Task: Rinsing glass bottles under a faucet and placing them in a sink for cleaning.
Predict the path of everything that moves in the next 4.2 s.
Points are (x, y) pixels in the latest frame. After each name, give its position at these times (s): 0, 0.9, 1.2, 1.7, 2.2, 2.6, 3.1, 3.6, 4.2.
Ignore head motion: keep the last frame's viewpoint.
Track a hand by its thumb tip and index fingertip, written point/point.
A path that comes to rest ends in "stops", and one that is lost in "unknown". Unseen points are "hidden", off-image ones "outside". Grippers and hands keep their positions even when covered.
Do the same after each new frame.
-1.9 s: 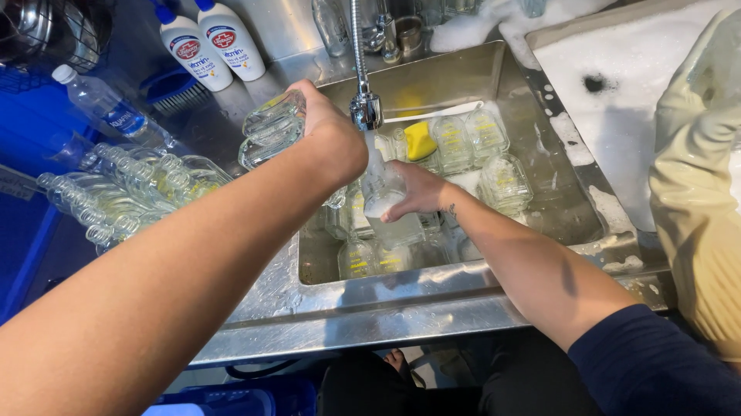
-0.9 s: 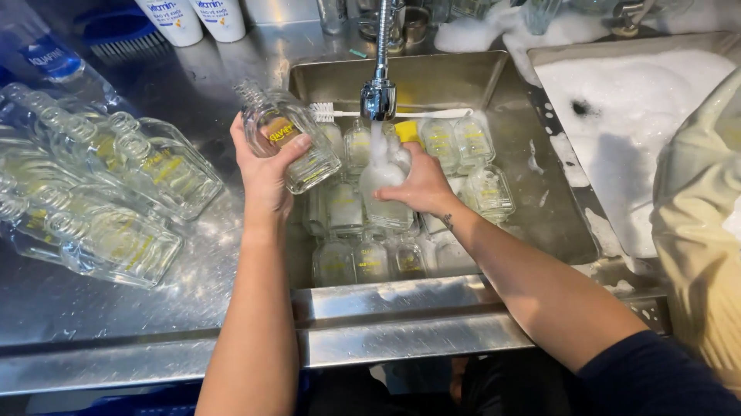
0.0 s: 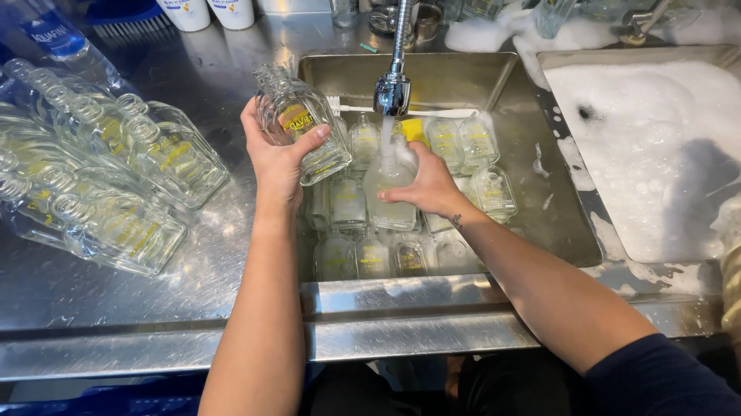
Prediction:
pair of clear glass flask bottles with yellow print: (301, 129) (304, 126) (304, 127) (294, 127) (331, 148) (383, 179) stops
pair of clear glass flask bottles with yellow print: (391, 187) (388, 191) (392, 183) (355, 176) (481, 157) (514, 109) (502, 96) (506, 105) (515, 95)
left hand: (332, 127)/(268, 95) (332, 126)/(270, 94) (335, 129)/(269, 96) (316, 126)/(256, 101) (362, 160)/(303, 133) (399, 207)/(364, 156) (405, 206)/(371, 155) stops
right hand: (385, 197)/(405, 152) (378, 200)/(393, 157) (390, 187)/(411, 147) (356, 155)/(390, 142) (496, 118)/(503, 132) (557, 104)/(514, 112) (542, 93)/(507, 102) (543, 104)/(507, 115) (553, 87)/(479, 83)

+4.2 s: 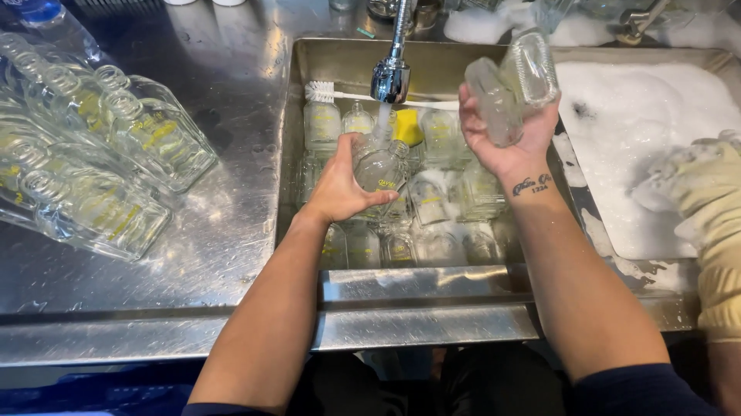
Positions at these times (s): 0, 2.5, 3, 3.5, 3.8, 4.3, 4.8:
pair of clear glass flask bottles with yellow print: (380, 169) (372, 183) (376, 186) (354, 186) (378, 175) (362, 155) (360, 159)
pair of clear glass flask bottles with yellow print: (513, 88) (467, 111) (466, 125) (466, 124) (488, 123) (483, 125) (487, 116)
left hand: (398, 195)/(364, 139) (387, 220)/(356, 159) (389, 222)/(357, 158) (383, 219)/(361, 157) (394, 207)/(357, 149) (384, 189)/(339, 145) (383, 187)/(337, 143)
right hand: (552, 82)/(478, 74) (487, 102)/(477, 113) (492, 142)/(462, 129) (504, 119)/(480, 113) (544, 95)/(520, 108) (525, 100)/(503, 122) (538, 104)/(489, 122)

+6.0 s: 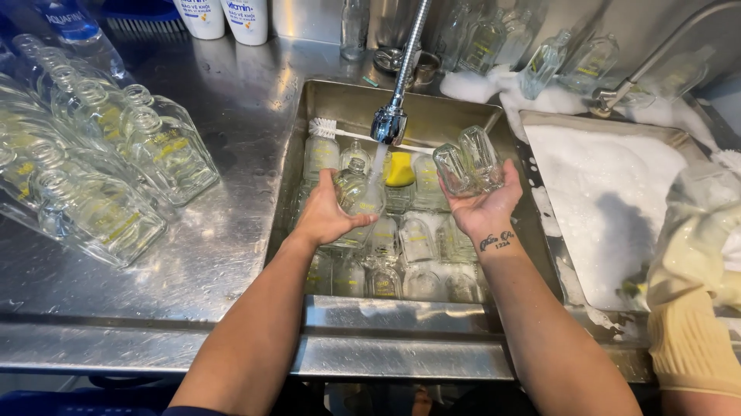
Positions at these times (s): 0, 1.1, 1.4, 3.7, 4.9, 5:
pair of clear glass flask bottles with yellow print: (359, 199) (361, 198) (360, 198) (214, 140) (302, 116) (303, 117)
pair of clear glass flask bottles with yellow print: (468, 163) (467, 165) (468, 165) (304, 216) (357, 221) (357, 221)
left hand: (377, 223)/(341, 180) (377, 221)/(341, 177) (376, 220)/(340, 177) (236, 159)/(280, 127) (314, 170)/(360, 118) (313, 169)/(361, 118)
right hand: (512, 153)/(473, 167) (513, 155)/(474, 175) (513, 153)/(474, 174) (278, 220)/(282, 170) (341, 236)/(356, 181) (341, 236)/(357, 181)

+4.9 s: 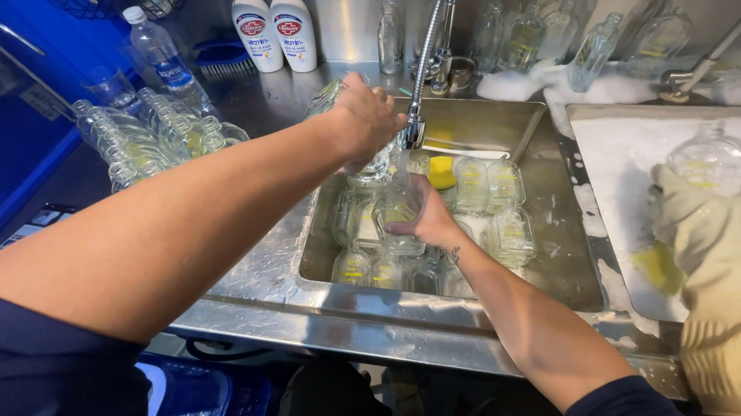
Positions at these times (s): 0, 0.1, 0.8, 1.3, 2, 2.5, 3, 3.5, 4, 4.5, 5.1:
pair of clear glass flask bottles with yellow print: (345, 121) (345, 122) (347, 118) (349, 119) (357, 115) (371, 109) (354, 109) (325, 191) (349, 198) (255, 197) (218, 242)
left hand: (355, 167)/(397, 118) (355, 166)/(397, 118) (359, 171)/(405, 120) (359, 170)/(400, 121) (380, 158)/(411, 130) (384, 165)/(426, 135) (372, 158)/(415, 136) (304, 207)/(356, 168) (334, 235)/(364, 160) (296, 210)/(232, 177) (259, 253)/(181, 227)
right hand: (384, 227)/(400, 178) (383, 227)/(400, 177) (385, 226)/(399, 179) (385, 226)/(401, 177) (387, 225)/(414, 176) (389, 220)/(415, 174) (388, 222)/(414, 177) (395, 214)/(429, 176) (396, 213)/(433, 173) (391, 211)/(425, 173) (390, 214)/(424, 171)

